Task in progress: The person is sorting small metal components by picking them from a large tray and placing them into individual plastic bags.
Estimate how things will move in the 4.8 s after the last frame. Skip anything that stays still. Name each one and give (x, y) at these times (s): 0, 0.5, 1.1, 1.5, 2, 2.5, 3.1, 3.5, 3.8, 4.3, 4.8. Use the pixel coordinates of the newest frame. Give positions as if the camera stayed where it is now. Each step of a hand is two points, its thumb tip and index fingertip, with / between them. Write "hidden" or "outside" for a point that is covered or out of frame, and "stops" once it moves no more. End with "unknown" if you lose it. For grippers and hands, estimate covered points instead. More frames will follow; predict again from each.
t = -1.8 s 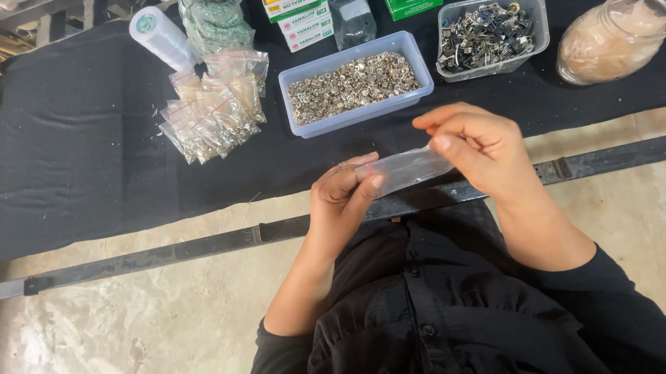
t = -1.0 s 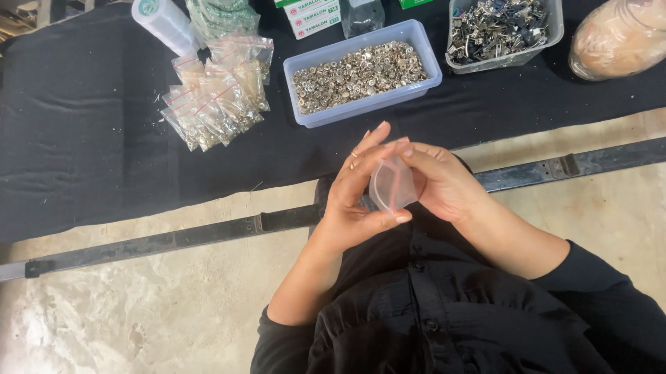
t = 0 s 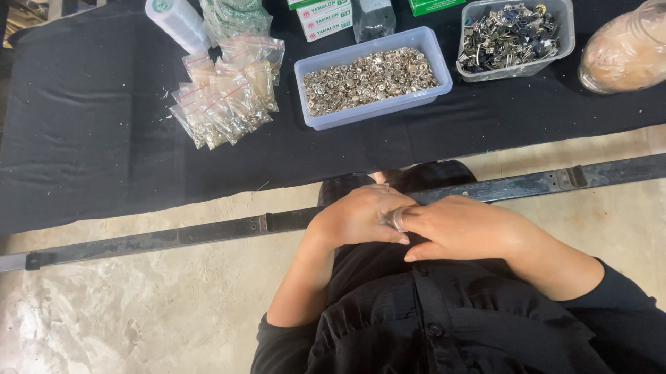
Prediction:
small clear zip bag: (394, 219) (390, 218) (355, 183) (355, 182) (355, 182) (357, 182) (357, 184) (356, 183) (356, 182) (311, 73) (333, 75)
left hand: (409, 244)/(417, 205) (406, 243)/(414, 209) (350, 177)/(361, 156) (347, 172)/(359, 155) (347, 173)/(359, 156) (351, 173)/(362, 156) (350, 175)/(362, 159) (350, 175)/(362, 157) (350, 175)/(362, 158) (326, 79)/(312, 54) (347, 82)/(330, 57)
right hand: (409, 258)/(411, 235) (397, 247)/(413, 244) (416, 84)/(406, 75) (399, 65)/(393, 53) (376, 76)/(367, 70) (394, 95)/(378, 71) (400, 64)/(390, 68) (388, 72)/(375, 65) (355, 95)/(353, 73) (378, 90)/(377, 81) (388, 76)/(381, 66)

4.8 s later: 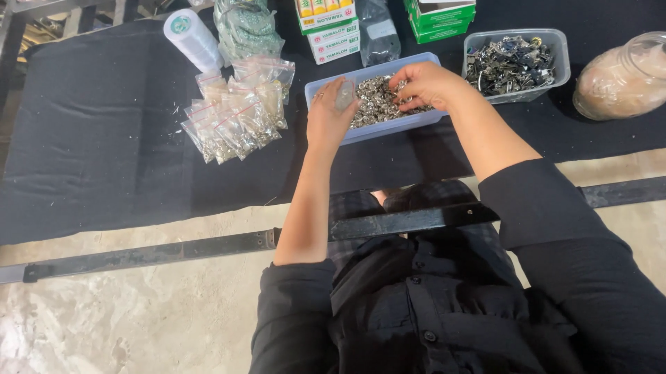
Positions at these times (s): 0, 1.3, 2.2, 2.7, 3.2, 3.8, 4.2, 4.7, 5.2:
small clear zip bag: (344, 95) (367, 89) stops
handful of silver snap fasteners: (402, 91) (381, 67) (375, 73) hidden hidden hidden hidden hidden hidden
handful of silver snap fasteners: hidden hidden hidden hidden hidden (404, 88) (404, 87) (376, 68) (371, 74)
left hand: (359, 102)/(342, 78) (378, 98)/(363, 77) (378, 97)/(363, 78) (374, 95)/(361, 76) (370, 94)/(353, 74) (373, 97)/(355, 75) stops
right hand: (397, 97)/(390, 88) (379, 76)/(369, 68) (378, 77)/(364, 76) (391, 75)/(378, 77) (391, 112)/(383, 107) (403, 80)/(398, 79) (401, 87)/(397, 82) (372, 74)/(366, 69) (373, 79)/(364, 72)

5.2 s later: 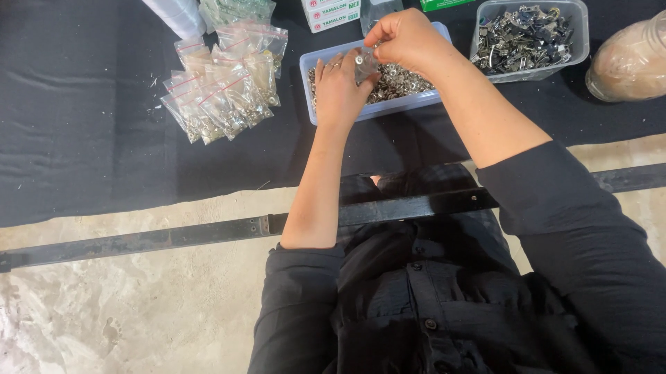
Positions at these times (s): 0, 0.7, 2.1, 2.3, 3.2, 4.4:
small clear zip bag: (365, 66) (365, 66) (382, 98) (379, 118) (389, 143) (397, 131)
left hand: (377, 75)/(358, 53) (373, 77)/(355, 53) (350, 85)/(368, 53) (371, 105)/(375, 89) (395, 145)/(393, 125) (399, 144)/(396, 134)
right hand: (377, 54)/(367, 46) (365, 65)/(359, 55) (394, 110)/(397, 113) (395, 126)/(394, 126) (403, 140)/(400, 138) (411, 132)/(410, 133)

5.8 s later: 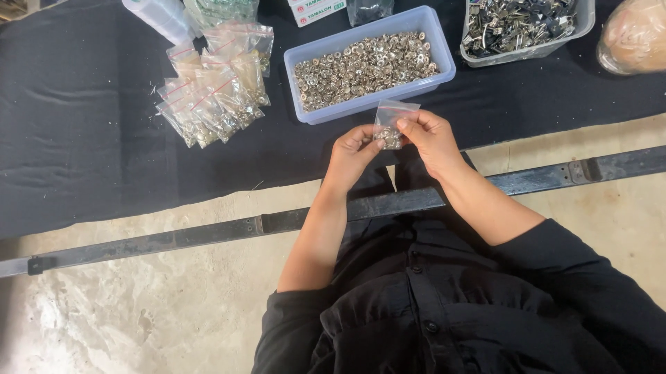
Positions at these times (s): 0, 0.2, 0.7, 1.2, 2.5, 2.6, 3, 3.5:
small clear zip bag: (393, 125) (395, 125) (398, 124) (403, 118) (386, 136) (386, 136) (385, 140) (235, 137)
left hand: (385, 141)/(385, 129) (384, 140)/(386, 132) (381, 136)/(383, 136) (385, 135)/(388, 135) (383, 138)/(390, 140) (383, 139)/(389, 142) (383, 140)/(391, 143) (232, 134)/(239, 138)
right hand: (396, 120)/(397, 123) (401, 115)/(401, 121) (404, 113)/(406, 116) (411, 105)/(412, 111) (396, 132)/(395, 134) (401, 130)/(399, 134) (400, 130)/(399, 136) (388, 145)/(385, 134)

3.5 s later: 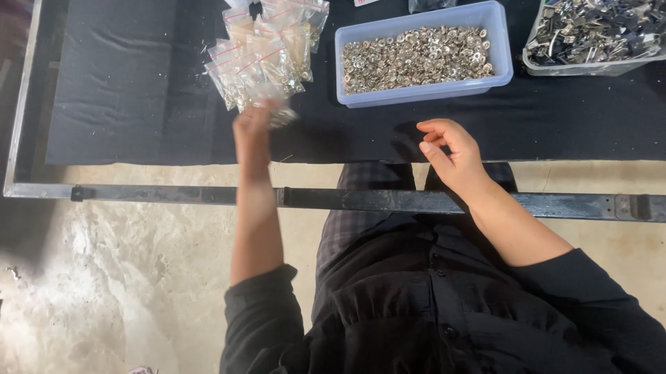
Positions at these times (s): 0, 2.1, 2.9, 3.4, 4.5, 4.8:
small clear zip bag: (273, 106) (251, 99) stops
small clear zip bag: hidden hidden (438, 134) (441, 151) (433, 165) (439, 175)
left hand: (270, 102)/(276, 107) (378, 158)/(373, 125) (429, 143)/(444, 110) (418, 148)/(436, 112) (445, 169)/(436, 158) (438, 183)/(460, 153)

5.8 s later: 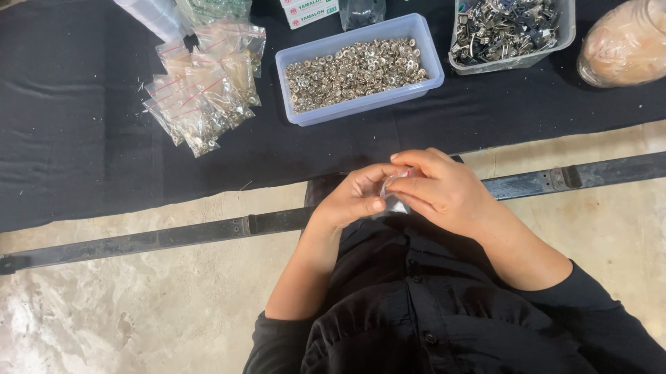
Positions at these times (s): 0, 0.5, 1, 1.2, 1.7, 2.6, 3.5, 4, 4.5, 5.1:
small clear zip bag: (395, 191) (390, 188) (386, 199) (386, 195) (379, 202) (361, 179) (333, 60) (345, 61) (349, 63) (351, 62)
handful of silver snap fasteners: hidden hidden hidden hidden hidden hidden (373, 63) (383, 52) (379, 41) (368, 47)
left hand: (388, 205)/(411, 170) (394, 202)/(405, 177) (398, 207)/(405, 187) (398, 215)/(406, 190) (394, 231)/(406, 197) (361, 182)/(369, 162) (347, 65)/(336, 42) (358, 69)/(342, 49) (364, 71)/(348, 51) (366, 71)/(349, 51)
right hand: (398, 187)/(392, 185) (395, 189)/(394, 187) (401, 199)/(393, 193) (395, 219)/(398, 214) (391, 231)/(395, 224) (355, 91)/(365, 70) (374, 73)/(363, 67) (384, 56)/(372, 39) (377, 47)/(368, 35) (372, 50)/(357, 40)

